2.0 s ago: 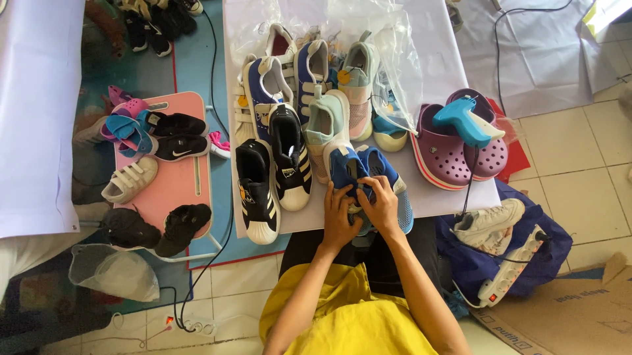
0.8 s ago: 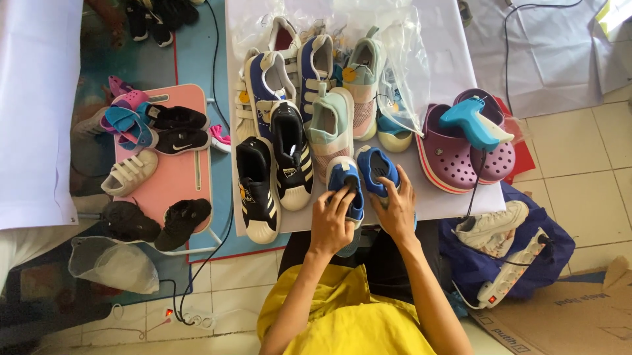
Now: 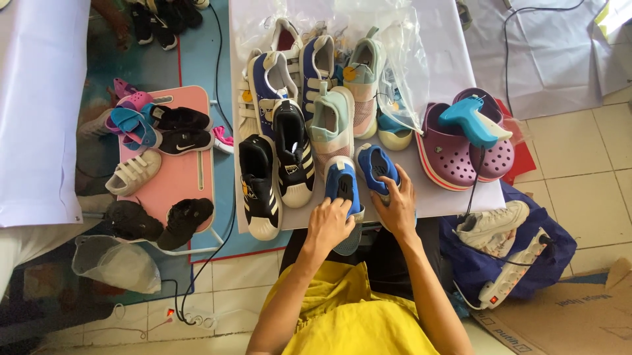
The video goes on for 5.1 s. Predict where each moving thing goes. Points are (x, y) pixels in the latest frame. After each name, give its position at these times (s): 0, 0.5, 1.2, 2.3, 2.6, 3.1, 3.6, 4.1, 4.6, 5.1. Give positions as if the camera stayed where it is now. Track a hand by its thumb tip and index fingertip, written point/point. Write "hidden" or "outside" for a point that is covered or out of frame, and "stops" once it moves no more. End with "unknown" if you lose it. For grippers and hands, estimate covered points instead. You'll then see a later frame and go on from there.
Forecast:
left hand: (349, 218)/(345, 212) (353, 215)/(348, 212) (354, 216)/(348, 214) (354, 215)/(349, 214) (354, 216)/(349, 214) (357, 216)/(351, 209) (328, 207)/(341, 196) (316, 200)/(344, 192) (327, 205)/(331, 205) (323, 211)/(327, 199)
right hand: (371, 192)/(378, 178) (372, 193)/(379, 179) (372, 193)/(380, 179) (373, 192)/(381, 180) (373, 193)/(381, 180) (374, 192)/(381, 180) (385, 188)/(387, 175) (389, 187)/(392, 175) (384, 187)/(394, 174) (388, 195)/(399, 183)

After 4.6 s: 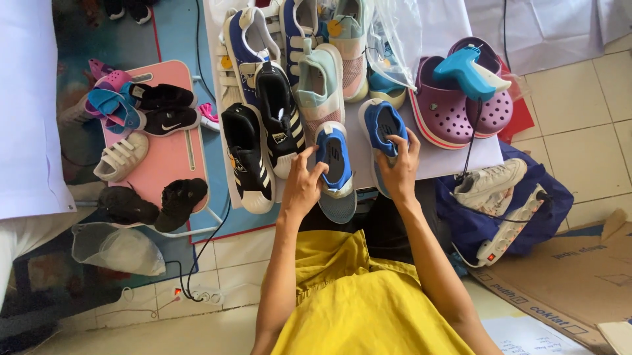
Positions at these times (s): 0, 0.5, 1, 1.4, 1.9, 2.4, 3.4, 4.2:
blue mesh slip-on shoe: (336, 172) (332, 172) (335, 170) (354, 163) (356, 162) (354, 173) (351, 183) (352, 185)
clear zip bag of black strings: (394, 37) (394, 37) (394, 37) (394, 37) (399, 31) (437, 24) (430, 25) (430, 25)
left hand: (320, 174)/(324, 173) (317, 181)/(320, 168) (321, 175)/(322, 168) (341, 178)/(341, 162) (344, 181)/(343, 156) (335, 182)/(340, 168) (335, 208)/(321, 189) (340, 207)/(326, 189)
right hand: (378, 152)/(388, 137) (382, 160)/(393, 146) (382, 154)/(392, 127) (408, 83)/(401, 65) (411, 49)/(419, 35) (479, 21)/(479, 25) outside (359, 13)/(356, 10)

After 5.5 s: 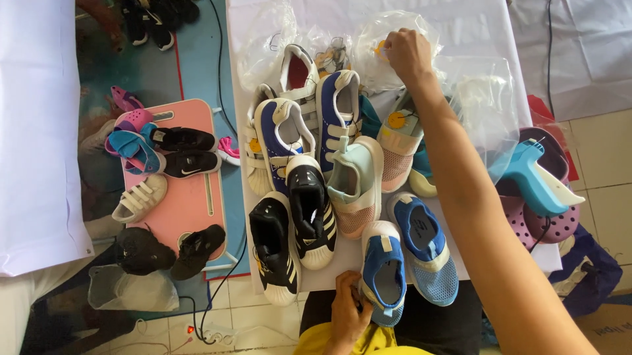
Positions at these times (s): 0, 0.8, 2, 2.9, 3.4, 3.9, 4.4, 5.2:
blue tagging gun: (533, 177) (533, 177) (533, 177) (533, 177) (514, 149) (574, 260) outside outside
round orange tag: (380, 47) (382, 50) (402, 72) (393, 307) (389, 313) (377, 307) (385, 326) (391, 339)
left hand: (370, 298)/(358, 275) (367, 300)/(360, 277) (366, 299)/(359, 276) (384, 302)/(384, 302) (380, 309)/(379, 310) (372, 312)/(367, 300) (377, 324)/(372, 308) (386, 342)/(384, 336)
right hand: (391, 44)/(388, 44) (383, 48)/(399, 49) (403, 96)/(416, 72) (436, 296)/(443, 283) (496, 174)/(529, 154) (558, 300)/(581, 256) outside/(405, 333) outside

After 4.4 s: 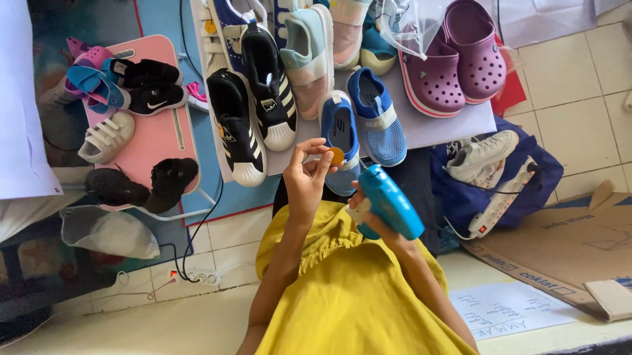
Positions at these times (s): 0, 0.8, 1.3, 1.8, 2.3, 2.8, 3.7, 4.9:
blue tagging gun: (389, 202) (370, 209) (372, 212) (375, 211) (377, 210) (375, 215) (379, 197) outside
round orange tag: (336, 156) (339, 159) (341, 160) hidden hidden hidden (303, 153) (320, 145)
left hand: (328, 153)/(324, 140) (335, 162)/(333, 156) (339, 162)/(341, 160) (343, 164)/(346, 162) (341, 165)/(344, 163) (358, 176)/(359, 174) (300, 151)/(299, 155) (314, 140)/(315, 148)
right hand: (367, 218)/(360, 183) (348, 215)/(344, 207) (351, 217)/(347, 201) (352, 220)/(351, 196) (355, 229)/(347, 207) (355, 221)/(351, 209) (359, 213)/(361, 202) (415, 19)/(411, 5)

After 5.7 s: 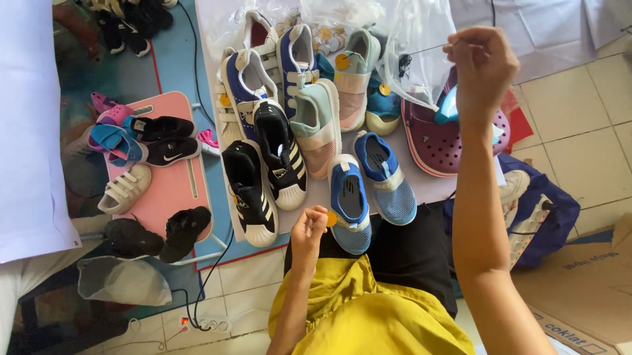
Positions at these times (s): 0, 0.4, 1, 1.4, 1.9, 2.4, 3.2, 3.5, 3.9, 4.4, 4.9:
round orange tag: (330, 219) (372, 192) (390, 146) (392, 151) (381, 144) (385, 147) (383, 146) (382, 146) (383, 147) (374, 137) (375, 135)
thin black tag string: (431, 48) hidden hidden hidden (398, 114) (396, 115) (393, 116) (395, 114) (391, 117) (386, 121) (385, 122)
left hand: (325, 219)/(323, 221) (364, 184)/(365, 188) (392, 140)/(387, 140) (392, 148)/(389, 147) (379, 139)/(377, 140) (385, 142)/(381, 143) (383, 142)/(380, 143) (380, 140)/(378, 139) (381, 141)/(379, 141) (372, 132)/(371, 133) (371, 132)/(370, 133)
right hand: (459, 43)/(460, 37) (460, 137)/(453, 149) (426, 153)/(412, 151) (394, 116)/(391, 115) (414, 116)/(412, 107) (395, 116)/(389, 107) (403, 116)/(398, 104) (407, 111)/(404, 96) (383, 117)/(380, 111) (392, 115)/(393, 106) (399, 115)/(393, 113)

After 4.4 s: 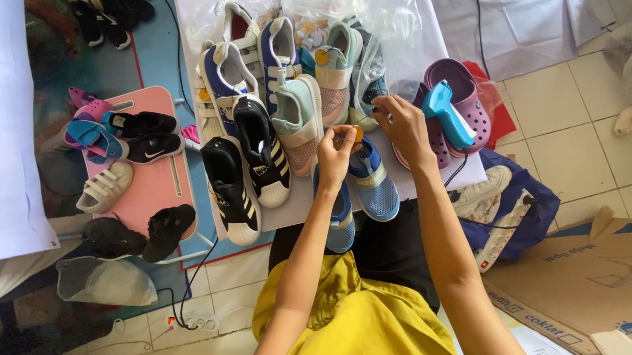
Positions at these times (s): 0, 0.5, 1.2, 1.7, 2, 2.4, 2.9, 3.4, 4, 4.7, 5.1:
round orange tag: (357, 134) (357, 132) (352, 131) (371, 188) (352, 221) (348, 249) (336, 253) (323, 232) (354, 256) (351, 256) (340, 243)
thin black tag string: (367, 117) (367, 118) (369, 119) (375, 177) (369, 201) (361, 229) (390, 231) (371, 230) hidden hidden (352, 252)
left hand: (353, 129)/(353, 130) (353, 129)/(352, 130) (348, 127)/(347, 128) (371, 186)/(369, 180) (353, 217)/(352, 214) (351, 246)/(351, 240) (340, 250)/(340, 243) (326, 230)/(323, 226) (356, 255)/(349, 248) (351, 259)/(345, 253) (333, 245)/(337, 242)
right hand: (373, 111)/(373, 102) (381, 112)/(374, 110) (381, 113)/(381, 108) (385, 164)/(373, 154) (362, 211)/(352, 210) (373, 226)/(378, 241) (445, 208)/(437, 230) (415, 220)/(414, 228) (359, 263)/(360, 228) (346, 266)/(349, 261) (359, 257)/(359, 254)

